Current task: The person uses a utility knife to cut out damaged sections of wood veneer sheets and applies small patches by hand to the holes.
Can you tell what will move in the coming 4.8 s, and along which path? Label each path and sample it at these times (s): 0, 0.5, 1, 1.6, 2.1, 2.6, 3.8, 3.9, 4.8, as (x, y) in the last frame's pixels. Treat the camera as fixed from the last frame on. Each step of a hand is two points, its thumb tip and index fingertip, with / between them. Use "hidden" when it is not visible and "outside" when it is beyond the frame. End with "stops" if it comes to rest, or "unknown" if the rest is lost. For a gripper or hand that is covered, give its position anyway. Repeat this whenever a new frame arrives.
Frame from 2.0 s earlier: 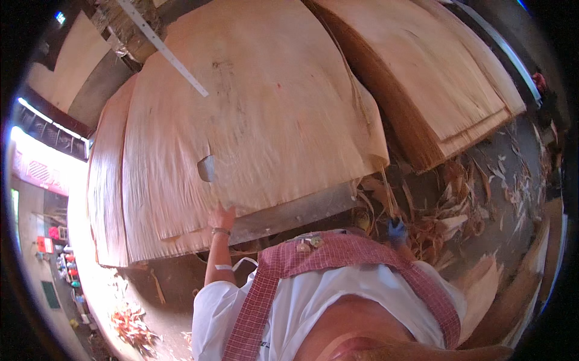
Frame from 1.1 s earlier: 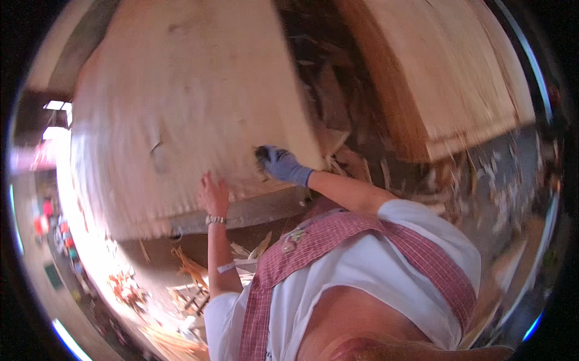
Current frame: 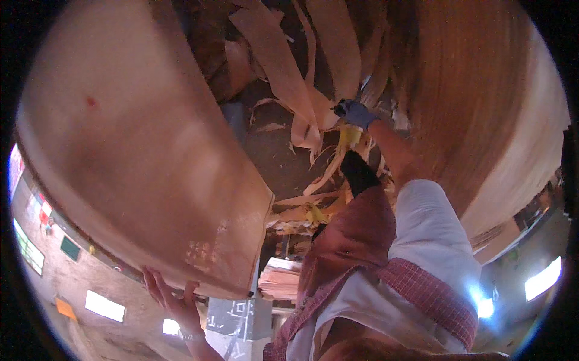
utility knife: (337, 109) (418, 143) hidden hidden hidden hidden (60, 168) (60, 167) (134, 252)
long torn piece of thin veneer: (288, 77) (269, 275) hidden hidden hidden (57, 187) (70, 199) (69, 201) (81, 188)
left hand: (196, 283)/(153, 270) (189, 269)/(154, 257) (203, 40)/outside unknown
right hand: (337, 112)/(340, 108) (413, 169)/(409, 138) unknown

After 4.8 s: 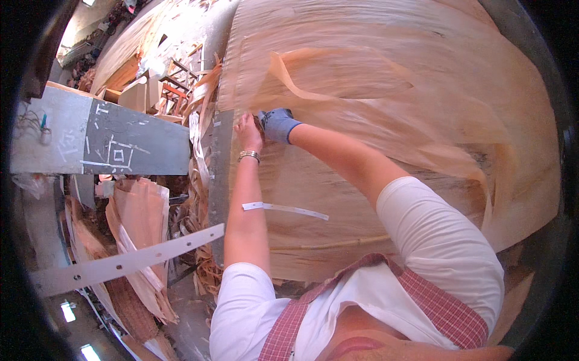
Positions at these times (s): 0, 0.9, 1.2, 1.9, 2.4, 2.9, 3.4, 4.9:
utility knife: (259, 122) (368, 150) (435, 156) (271, 104) (308, 100) (309, 68) (301, 102) (395, 132)
long torn piece of thin veneer: (362, 116) (384, 125) (385, 124) (374, 100) (387, 97) (403, 101) (385, 105) (432, 115)
left hand: (251, 121)/(250, 115) (269, 125)/(244, 117) (273, 126)/(247, 117) (276, 122)/(256, 93) (271, 120)/(262, 96) (302, 123)/(283, 107) (295, 122)/(283, 101) (349, 135)/(337, 114)
right hand: (264, 131)/(263, 121) (381, 155)/(380, 150) (440, 161)/(438, 154) (276, 107)/(275, 104) (315, 105)/(316, 104) (317, 92)/(321, 85) (314, 106)/(312, 102) (404, 137)/(402, 131)

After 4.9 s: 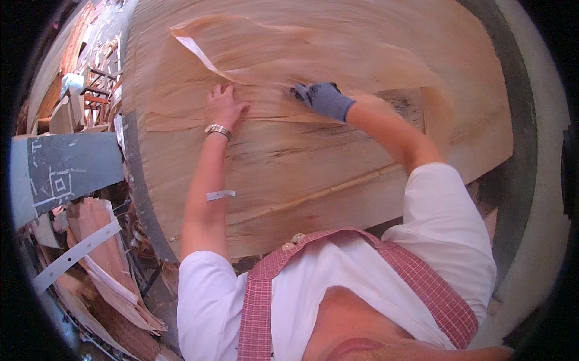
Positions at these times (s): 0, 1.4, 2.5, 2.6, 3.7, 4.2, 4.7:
utility knife: (296, 91) (427, 40) (260, 169) (269, 157) (288, 85) (322, 118) (330, 97)
long torn piece of thin veneer: (335, 68) (388, 31) (390, 47) stops
white perforated tape strip: (221, 194) (221, 194) (242, 187) (257, 171) (286, 102) (306, 153) (312, 112)
left hand: (247, 104)/(232, 85) (239, 101)/(221, 84) (235, 102)/(227, 87) (236, 102)/(226, 87) (252, 101)/(264, 87) (282, 126)/(293, 112) (245, 104)/(249, 86)
right hand: (306, 95)/(304, 89) (415, 42)/(421, 44) (259, 179)/(256, 179) (267, 167)/(264, 167) (286, 97)/(293, 97) (309, 127)/(308, 134) (319, 114)/(315, 117)

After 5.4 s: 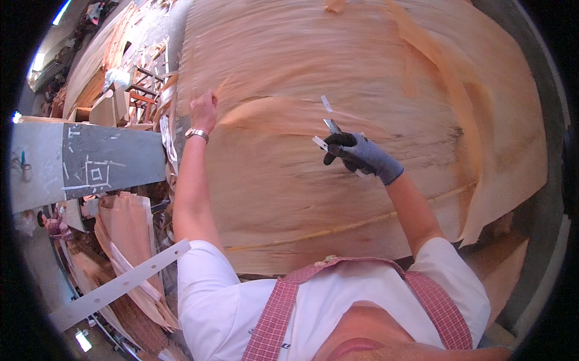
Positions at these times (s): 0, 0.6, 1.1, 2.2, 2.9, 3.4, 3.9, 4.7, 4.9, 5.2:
utility knife: (333, 128) (281, 99) (244, 89) (255, 117) (252, 134) (214, 115) (225, 118) (469, 129) (478, 142) (491, 145)
long torn piece of thin veneer: (452, 81) (452, 81) (452, 81) (452, 81) (452, 81) (452, 81) (452, 81) (466, 86) (490, 94) (457, 122)
white perforated tape strip: (326, 146) (283, 123) (259, 120) hidden (235, 159) (476, 110) stops
left hand: (215, 99)/(214, 95) (226, 119)/(222, 108) (233, 113)/(231, 101) (267, 140)/(256, 126) (234, 126)/(226, 114) (209, 125)/(203, 113) (213, 120)/(210, 111) (228, 122)/(221, 110) (408, 101)/(400, 95) (446, 91)/(437, 86)
right hand: (331, 146)/(329, 150) (277, 113)/(275, 115) (238, 99)/(245, 98) (260, 121)/(262, 117) (250, 149)/(260, 133) (221, 127)/(223, 118) (234, 128)/(234, 120) (466, 135)/(472, 132) (481, 150)/(484, 148) (485, 151)/(495, 142)

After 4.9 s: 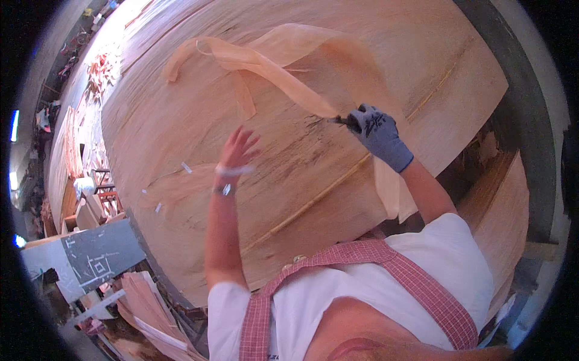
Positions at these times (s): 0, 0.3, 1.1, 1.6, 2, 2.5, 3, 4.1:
utility knife: (342, 120) (380, 106) (518, 163) (390, 106) (389, 136) (406, 127) (395, 130) (327, 93)
long torn piece of thin veneer: (285, 79) (311, 113) (296, 189) (288, 188) (285, 191) (285, 198) (312, 149) (304, 135)
left hand: (236, 136)/(240, 127) (290, 88)/(284, 87) (155, 135)/(157, 128) (141, 127)/(144, 121) (136, 131)/(138, 127) (130, 164)/(135, 160) (151, 162)/(156, 160) (227, 170)/(226, 175)
right hand: (351, 127)/(356, 121) (373, 117)/(386, 99) (513, 161)/(515, 158) (392, 104)/(386, 94) (402, 127)/(394, 121) (414, 135)/(404, 124) (403, 139)/(394, 137) (339, 98)/(339, 97)

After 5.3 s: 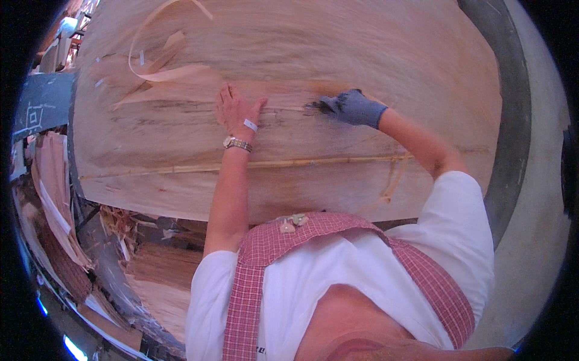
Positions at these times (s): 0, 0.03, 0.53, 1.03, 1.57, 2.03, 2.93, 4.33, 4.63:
utility knife: (317, 106) (326, 105) (253, 88) (351, 100) (381, 111) (389, 118) (347, 105) (373, 103) (386, 98)
long torn piece of thin veneer: (276, 92) (276, 91) (249, 83) (283, 97) (296, 97) (294, 100) (290, 100) (295, 101) (297, 103)
left hand: (263, 98)/(230, 84) (262, 98)/(229, 83) (265, 99)/(228, 76) (263, 104)/(228, 81) (260, 103)/(226, 78) (262, 103)/(233, 72) stops
right hand: (329, 109)/(328, 105) (336, 108)/(336, 104) (267, 89)/(265, 84) (356, 106)/(354, 99) (385, 120)/(388, 114) (398, 127)/(402, 119) (354, 108)/(353, 103) (377, 115)/(382, 103) (390, 113)/(395, 106)

